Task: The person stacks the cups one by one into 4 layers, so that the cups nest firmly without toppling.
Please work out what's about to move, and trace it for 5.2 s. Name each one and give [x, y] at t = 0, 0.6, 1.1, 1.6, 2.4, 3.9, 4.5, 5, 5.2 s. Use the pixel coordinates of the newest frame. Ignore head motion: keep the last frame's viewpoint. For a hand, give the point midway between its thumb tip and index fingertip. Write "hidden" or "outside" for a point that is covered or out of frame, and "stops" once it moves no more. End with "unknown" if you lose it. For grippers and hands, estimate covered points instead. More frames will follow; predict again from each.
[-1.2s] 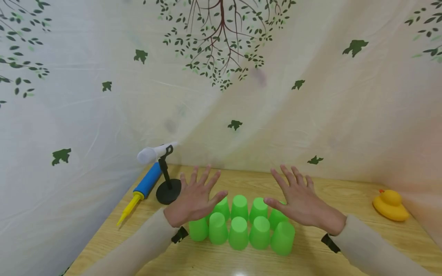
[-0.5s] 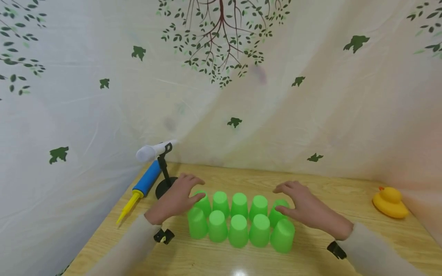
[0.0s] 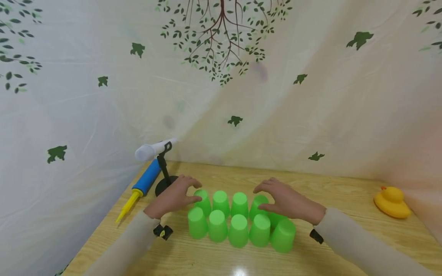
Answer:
green plastic cup: [202, 201] [202, 201] [203, 201] [203, 199] [214, 179] [218, 174] [219, 169] stops
green plastic cup: [240, 204] [240, 204] [240, 203] [240, 200] [240, 177] [233, 173] stops
left hand: [202, 194] [203, 196] [203, 196] [202, 193] [215, 172] [218, 167] [212, 168] [221, 191] [223, 196]
right hand: [257, 201] [243, 200] [242, 200] [241, 195] [242, 171] [234, 167] [249, 167] [259, 182] [264, 193]

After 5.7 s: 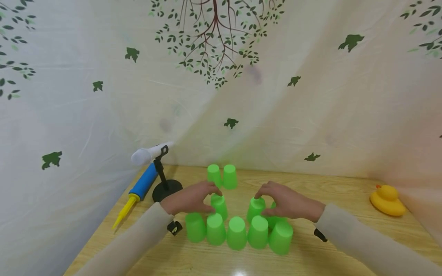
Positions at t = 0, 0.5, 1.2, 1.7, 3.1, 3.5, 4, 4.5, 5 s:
green plastic cup: [219, 205] [219, 205] [219, 205] [219, 193] [245, 186] [247, 185] [248, 183] [247, 179] [246, 178]
green plastic cup: [256, 209] [257, 208] [256, 208] [260, 196] [267, 188] [267, 188] [266, 185] [264, 181] [263, 180]
left hand: [219, 204] [222, 201] [220, 200] [222, 185] [250, 178] [249, 177] [248, 176] [246, 172] [244, 170]
right hand: [259, 207] [258, 204] [257, 204] [263, 189] [268, 181] [269, 180] [268, 179] [265, 174] [265, 172]

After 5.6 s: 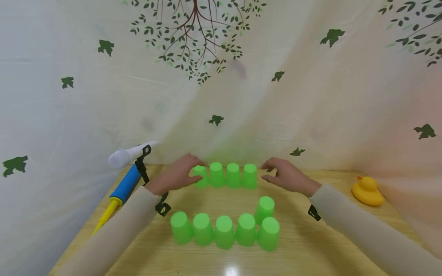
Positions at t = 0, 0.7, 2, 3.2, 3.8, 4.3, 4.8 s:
green plastic cup: [182, 228] [182, 228] [182, 228] [190, 194] [204, 177] [206, 166] [207, 162]
green plastic cup: [264, 209] [264, 209] [264, 210] [261, 195] [256, 180] [252, 167] [248, 162]
left hand: [206, 173] [177, 215] [180, 221] [189, 188] [204, 170] [206, 158] [207, 154]
right hand: [263, 175] [269, 203] [267, 207] [264, 189] [260, 174] [255, 160] [251, 156]

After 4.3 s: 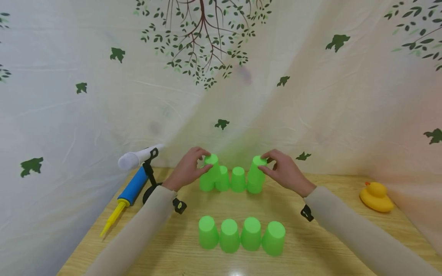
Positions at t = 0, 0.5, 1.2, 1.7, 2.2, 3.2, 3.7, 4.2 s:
green plastic cup: [257, 170] [253, 166] [247, 164] stops
left hand: [212, 161] [213, 157] [216, 155] [215, 154] [214, 154] [213, 154] [207, 155] [203, 165]
right hand: [261, 164] [256, 159] [250, 157] [249, 155] [249, 155] [250, 155] [253, 155] [256, 162]

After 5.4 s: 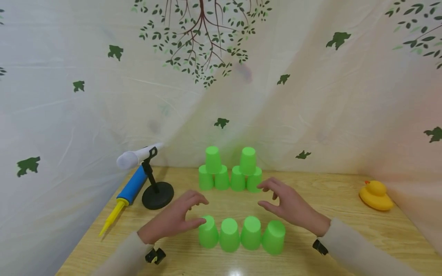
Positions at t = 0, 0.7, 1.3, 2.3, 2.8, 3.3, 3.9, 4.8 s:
green plastic cup: [209, 232] [209, 232] [209, 232] [207, 226] [209, 202] [219, 177] [226, 163] [231, 159]
green plastic cup: [251, 232] [251, 232] [251, 233] [250, 230] [252, 224] [255, 212] [258, 199] [257, 197]
left hand: [207, 212] [208, 222] [208, 224] [207, 217] [208, 195] [219, 169] [227, 155] [233, 152]
right hand: [259, 197] [256, 207] [253, 224] [254, 225] [256, 219] [259, 207] [264, 195] [262, 192]

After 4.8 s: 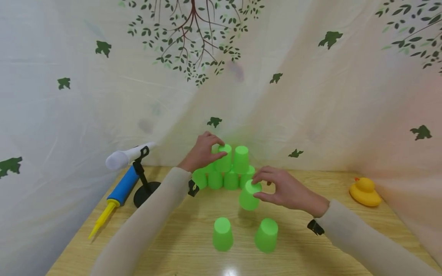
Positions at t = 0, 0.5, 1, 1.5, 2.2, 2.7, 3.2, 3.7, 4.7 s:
green plastic cup: [250, 195] [250, 197] [250, 196] [249, 194] [243, 160] [241, 142] [236, 138] stops
left hand: [226, 151] [227, 152] [225, 151] [224, 151] [212, 147] [202, 148] [200, 153] stops
right hand: [255, 191] [254, 192] [254, 192] [253, 190] [247, 157] [244, 135] [237, 130] stops

